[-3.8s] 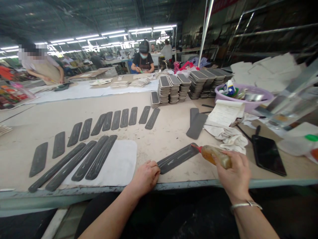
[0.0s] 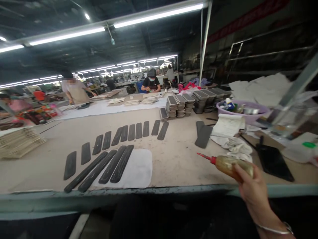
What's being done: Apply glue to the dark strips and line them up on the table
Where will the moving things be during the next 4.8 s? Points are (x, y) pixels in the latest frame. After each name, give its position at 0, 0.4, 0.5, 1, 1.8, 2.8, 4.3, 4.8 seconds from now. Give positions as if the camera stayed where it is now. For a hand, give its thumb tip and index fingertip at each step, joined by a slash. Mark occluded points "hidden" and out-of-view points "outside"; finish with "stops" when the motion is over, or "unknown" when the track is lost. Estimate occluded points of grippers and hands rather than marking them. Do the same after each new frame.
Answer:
glue squeeze bottle with red nozzle: (233, 167) (243, 164) (248, 166) (255, 167) (240, 169) (189, 178) (198, 175) (192, 184)
dark rounded strip: (204, 136) (204, 136) (204, 136) (207, 134) (194, 164) (187, 166) stops
right hand: (236, 164)/(242, 162) (255, 165)/(253, 166) (259, 166)/(256, 168) (265, 166)/(261, 169) (245, 168)/(251, 164) (191, 181)/(193, 175) (199, 178)/(203, 171) (193, 185)/(194, 178)

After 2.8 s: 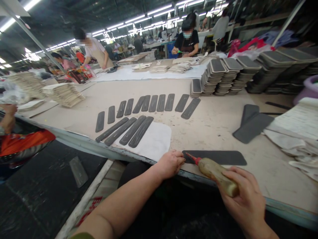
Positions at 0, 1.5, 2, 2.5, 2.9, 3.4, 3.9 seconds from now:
glue squeeze bottle with red nozzle: (216, 174) (232, 176) (218, 182) (266, 190) (251, 183) (266, 179) (278, 174)
right hand: (218, 179)/(224, 173) (232, 180)/(243, 174) (219, 184)/(225, 177) (267, 192)/(277, 187) (252, 186)/(263, 181) (269, 183)/(278, 178) (275, 173)/(292, 173)

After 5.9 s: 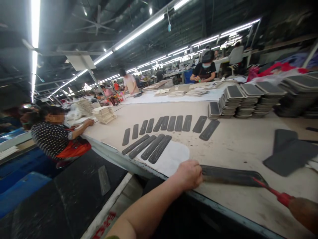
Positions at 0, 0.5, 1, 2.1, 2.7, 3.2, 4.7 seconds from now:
glue squeeze bottle with red nozzle: hidden hidden outside outside outside (266, 214) (283, 222)
dark rounded strip: (232, 177) (172, 148) stops
dark rounded strip: (291, 157) (291, 157) (291, 157) (300, 156) (255, 190) stops
left hand: (200, 174)/(199, 175) (161, 160)/(161, 160) (165, 161)/(164, 162) (276, 164)/(269, 164) (212, 182)/(215, 182) (214, 190)/(216, 193) (216, 190)/(213, 193)

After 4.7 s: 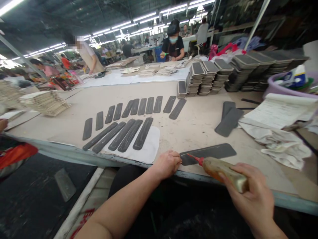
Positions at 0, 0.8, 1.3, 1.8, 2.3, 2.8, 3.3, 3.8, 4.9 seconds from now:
glue squeeze bottle with red nozzle: (224, 173) (243, 179) (238, 174) (251, 172) (262, 163) (272, 171) (290, 180) (271, 171) (274, 175)
dark rounded strip: (208, 154) (208, 153) (207, 154) (206, 153) (205, 152) (206, 154) (207, 151) (203, 152) (204, 124)
left hand: (181, 162)/(180, 165) (183, 163)/(182, 163) (182, 162)/(182, 163) (182, 161)/(182, 164) (182, 160)/(181, 164) (182, 159)/(181, 164) (182, 160)/(181, 164) (182, 162)/(180, 165) (184, 117)/(181, 120)
right hand: (222, 175)/(232, 169) (246, 182)/(253, 175) (238, 176)/(247, 170) (252, 174)/(261, 169) (261, 161)/(275, 161) (269, 169)/(286, 168) (283, 175)/(309, 178) (269, 168)/(285, 168) (283, 177)/(294, 172)

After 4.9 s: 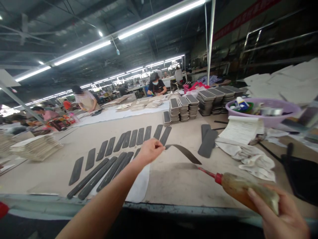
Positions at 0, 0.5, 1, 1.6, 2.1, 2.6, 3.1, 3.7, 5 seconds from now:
glue squeeze bottle with red nozzle: (247, 193) (252, 194) (256, 196) (269, 196) (271, 196) (239, 198) (211, 200) (195, 202) (198, 201)
dark rounded strip: (183, 151) (174, 126) (175, 137) (172, 136) stops
dark rounded strip: (208, 143) (208, 143) (208, 143) (208, 143) (209, 143) (194, 172) (194, 180) stops
left hand: (164, 148)/(163, 150) (169, 134)/(167, 135) (171, 146)/(169, 145) (193, 147)/(190, 145) (204, 153)/(204, 154) (177, 181)/(179, 182) (171, 197)/(173, 197) (171, 196)/(172, 201) (172, 196)/(171, 200)

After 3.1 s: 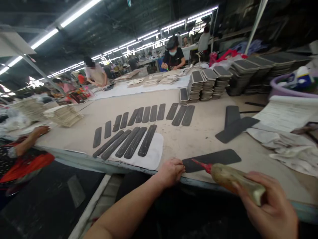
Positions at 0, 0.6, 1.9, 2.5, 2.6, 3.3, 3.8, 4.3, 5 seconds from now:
glue squeeze bottle with red nozzle: (235, 182) (214, 180) (218, 180) (248, 183) (256, 181) (230, 178) (237, 181) (257, 179) (274, 175)
right hand: (234, 187)/(245, 178) (217, 182)/(218, 176) (220, 181)/(223, 174) (250, 184)/(256, 179) (259, 182)/(267, 177) (235, 179)/(239, 172) (241, 181)/(247, 176) (258, 176)/(271, 174) (271, 172)/(289, 170)

